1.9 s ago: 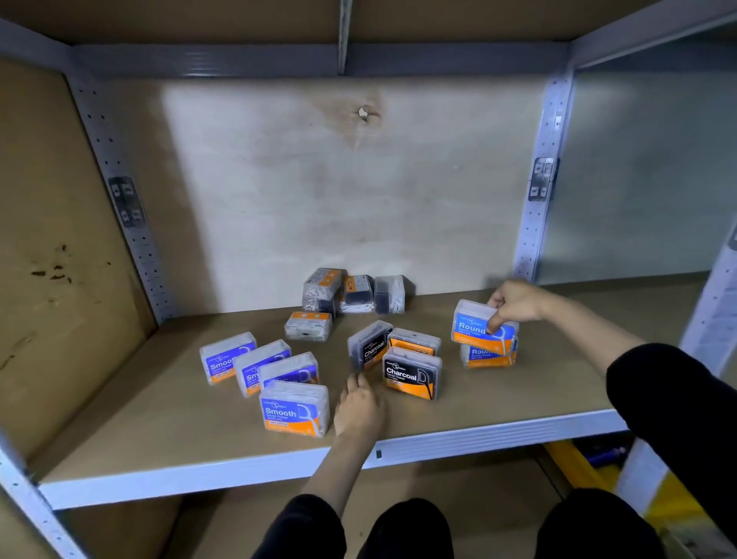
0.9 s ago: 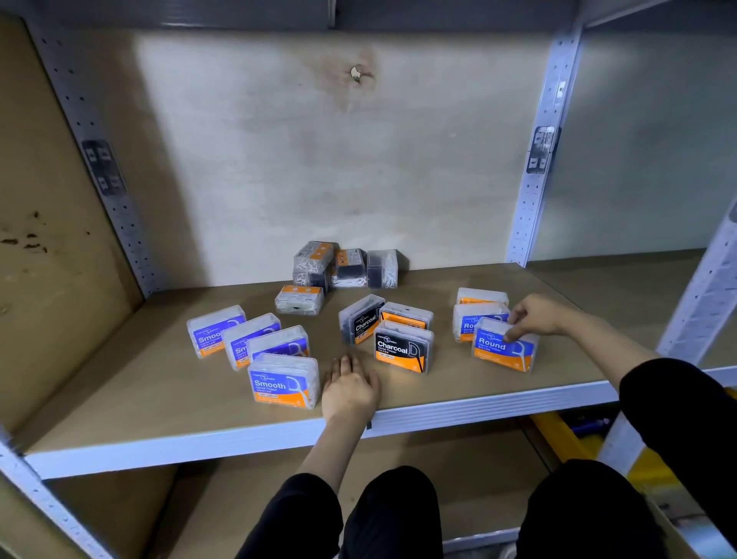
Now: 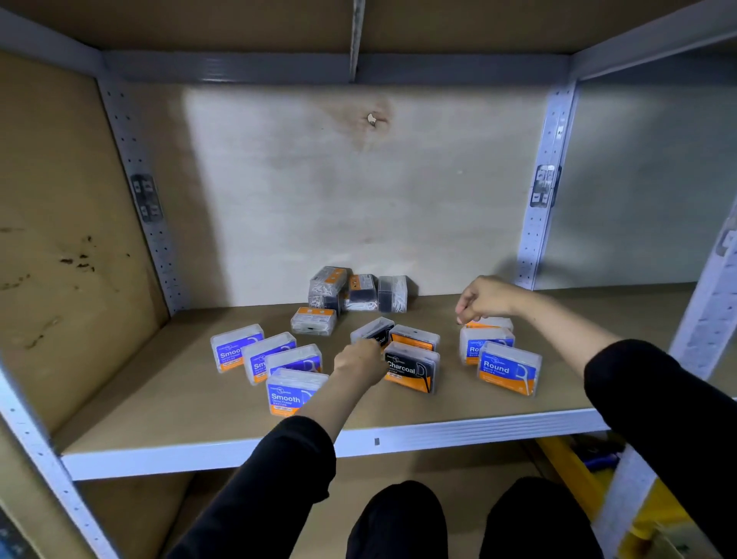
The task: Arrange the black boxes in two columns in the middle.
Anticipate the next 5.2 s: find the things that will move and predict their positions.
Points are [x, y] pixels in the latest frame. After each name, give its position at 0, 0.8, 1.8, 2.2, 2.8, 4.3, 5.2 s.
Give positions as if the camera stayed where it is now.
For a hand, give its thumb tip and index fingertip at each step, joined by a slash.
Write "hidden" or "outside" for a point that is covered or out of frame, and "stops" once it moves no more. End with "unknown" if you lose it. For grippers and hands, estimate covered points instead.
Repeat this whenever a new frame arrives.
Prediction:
blue Round floss box: [329, 281] [329, 281] [337, 274] [314, 277] [315, 277] [377, 275] [370, 291]
black Charcoal floss box: [385, 294] [385, 294] [386, 294] [389, 299] [389, 304] [469, 292] [404, 389]
left hand: [377, 358]/[369, 356] [349, 309]/[349, 304] [338, 269]/[329, 280] [306, 266]/[305, 273] [314, 273]/[308, 271] [378, 270]/[372, 261] [371, 286]/[364, 277]
right hand: [458, 322]/[459, 317] [414, 305]/[414, 302] [386, 295]/[385, 289] [383, 303]/[392, 299] [386, 291]/[393, 286] [469, 283]/[476, 276] [404, 381]/[405, 367]

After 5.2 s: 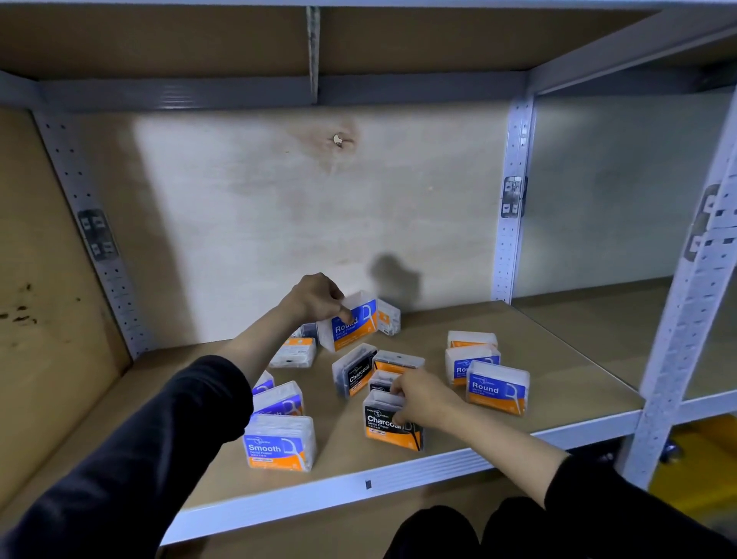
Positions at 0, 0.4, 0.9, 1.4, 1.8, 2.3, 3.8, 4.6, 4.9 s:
blue Round floss box: [349, 322] [353, 326] [391, 321] [424, 320] [436, 337] stops
left hand: [350, 316]/[342, 305] [355, 322]/[348, 310] [392, 319]/[384, 307] [421, 319]/[419, 302] [434, 333]/[422, 327] [438, 340]/[425, 324] [302, 335]/[302, 328] [287, 359]/[295, 338] [295, 340]/[295, 340]
right hand: [393, 415]/[392, 398] [390, 410]/[389, 390] [438, 399]/[437, 400] [438, 404]/[427, 385] [448, 403]/[429, 448] [436, 415]/[427, 404] [386, 342]/[382, 343] [387, 313]/[401, 309] [385, 322]/[395, 306]

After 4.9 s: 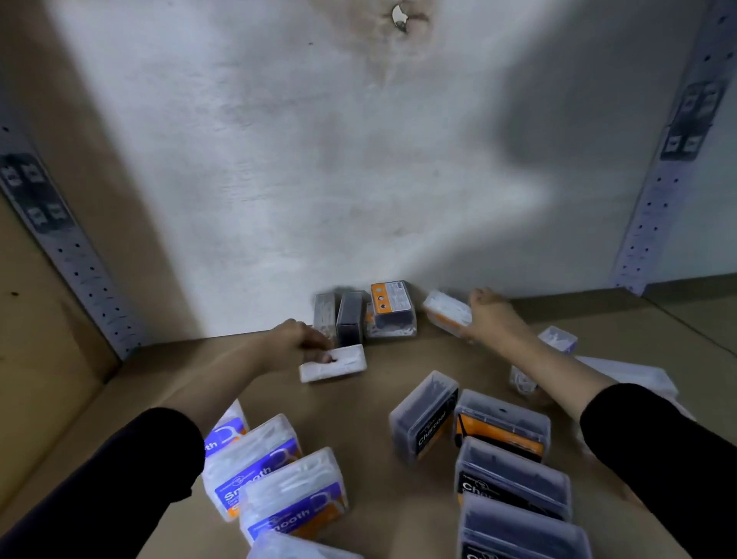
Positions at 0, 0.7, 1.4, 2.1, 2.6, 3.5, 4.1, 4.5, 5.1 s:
blue Round floss box: [333, 363] [334, 359] [324, 352] [268, 338] [116, 380] [165, 388] [456, 345] [512, 332] [510, 337]
purple Smooth floss box: [449, 313] [446, 337] [448, 330] [429, 356] outside outside stops
left hand: [329, 353]/[328, 349] [333, 359]/[328, 333] [321, 353]/[318, 322] [255, 333]/[261, 290] [98, 376]/[120, 328] [154, 391]/[160, 324] [436, 343]/[436, 299] [499, 329]/[488, 294] [509, 334]/[489, 320]
right hand: [461, 326]/[474, 302] [450, 332]/[470, 316] [453, 338]/[455, 304] [436, 367]/[439, 328] outside [184, 532]/[214, 489] [585, 459]/[575, 444] [563, 494]/[542, 448] [568, 494]/[541, 444]

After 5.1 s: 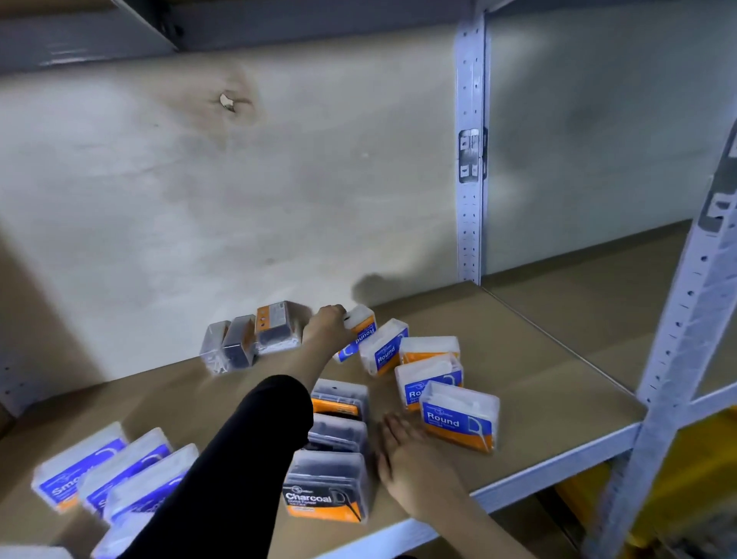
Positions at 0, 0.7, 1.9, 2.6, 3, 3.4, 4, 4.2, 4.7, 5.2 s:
black Charcoal floss box: [273, 322] [273, 322] [273, 322] [273, 322] [268, 322] [268, 309] [272, 318] [278, 319] [304, 358] [300, 364]
blue Round floss box: [214, 347] [214, 347] [214, 347] [214, 347] [220, 357] [199, 357] [203, 357] [203, 359] [182, 365] [185, 373]
left hand: [354, 329]/[343, 321] [362, 335]/[352, 315] [263, 359]/[268, 350] [192, 347]/[195, 337] [225, 333]/[208, 345] [206, 342]/[184, 351] [211, 351]/[197, 347] [209, 358]/[192, 352] [184, 361]/[179, 350] [184, 373]/[180, 350]
right hand: [373, 438]/[377, 410] [373, 445]/[374, 410] [352, 383]/[355, 388] [283, 331]/[289, 334] [262, 335]/[268, 311] [262, 324]/[268, 311] [271, 322]/[285, 308] [280, 320]/[290, 309] [304, 360]/[309, 342] [307, 367]/[312, 349]

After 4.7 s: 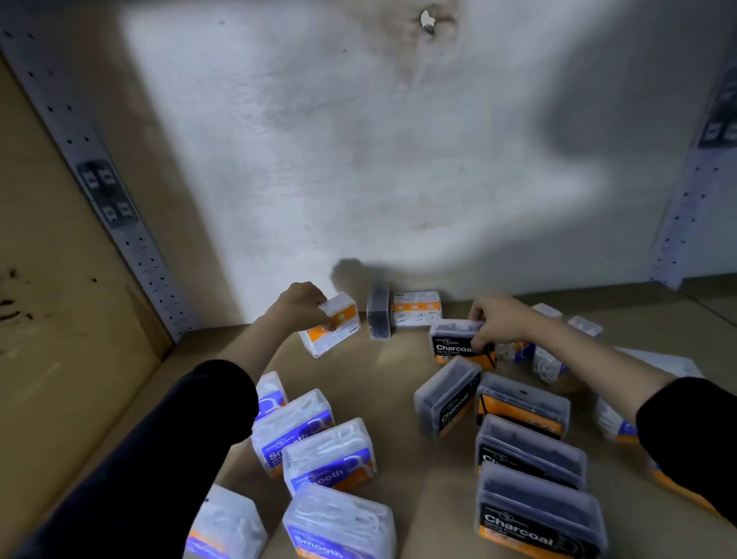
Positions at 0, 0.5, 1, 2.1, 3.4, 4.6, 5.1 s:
blue Round floss box: [330, 325] [334, 334] [354, 306] [377, 291] [381, 295] [389, 277] [496, 281]
left hand: [334, 322]/[325, 308] [336, 335]/[328, 308] [341, 319]/[342, 294] [361, 300]/[363, 277] [377, 311]/[376, 277] [391, 280]/[376, 281] [493, 282]/[473, 259]

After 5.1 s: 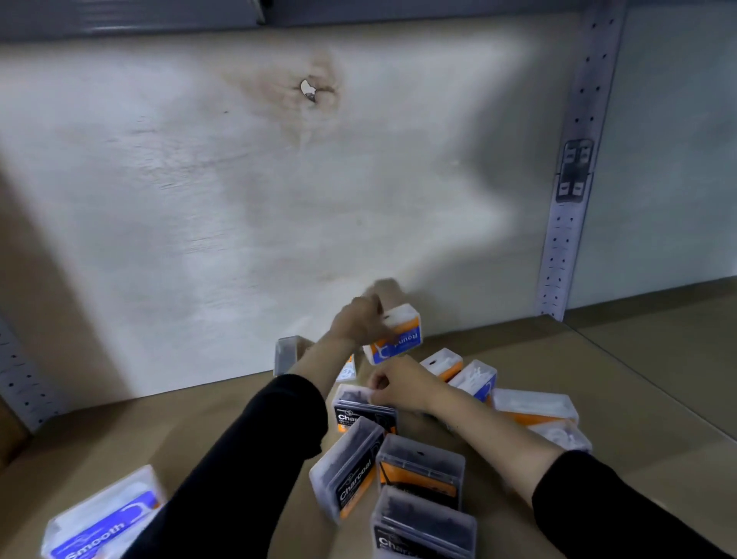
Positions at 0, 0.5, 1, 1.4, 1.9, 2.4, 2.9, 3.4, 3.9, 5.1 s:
blue Round floss box: [393, 334] [420, 350] [410, 357] stops
black Charcoal floss box: [288, 355] [288, 355] [288, 355] [279, 368] [261, 386] [260, 387] [259, 389] [252, 397] [124, 395] [215, 415]
purple Smooth floss box: [347, 368] [347, 368] [347, 368] [324, 362] [322, 364] [337, 364] [340, 362] [336, 364] [235, 443] [223, 515]
left hand: [397, 332]/[379, 309] [412, 355]/[399, 341] [288, 342]/[286, 336] [295, 366]/[274, 374] [260, 394]/[258, 371] [262, 392]/[258, 369] [265, 393]/[261, 364] [263, 414]/[256, 369] [151, 411]/[121, 371] [244, 405]/[212, 348]
right hand: [371, 391]/[377, 395] [372, 386]/[372, 391] [353, 366]/[348, 357] [342, 357]/[331, 341] [338, 374]/[337, 355] [350, 350]/[348, 348] [343, 362]/[352, 348] [342, 366]/[351, 349] [243, 437]/[256, 408] [465, 476]/[458, 458]

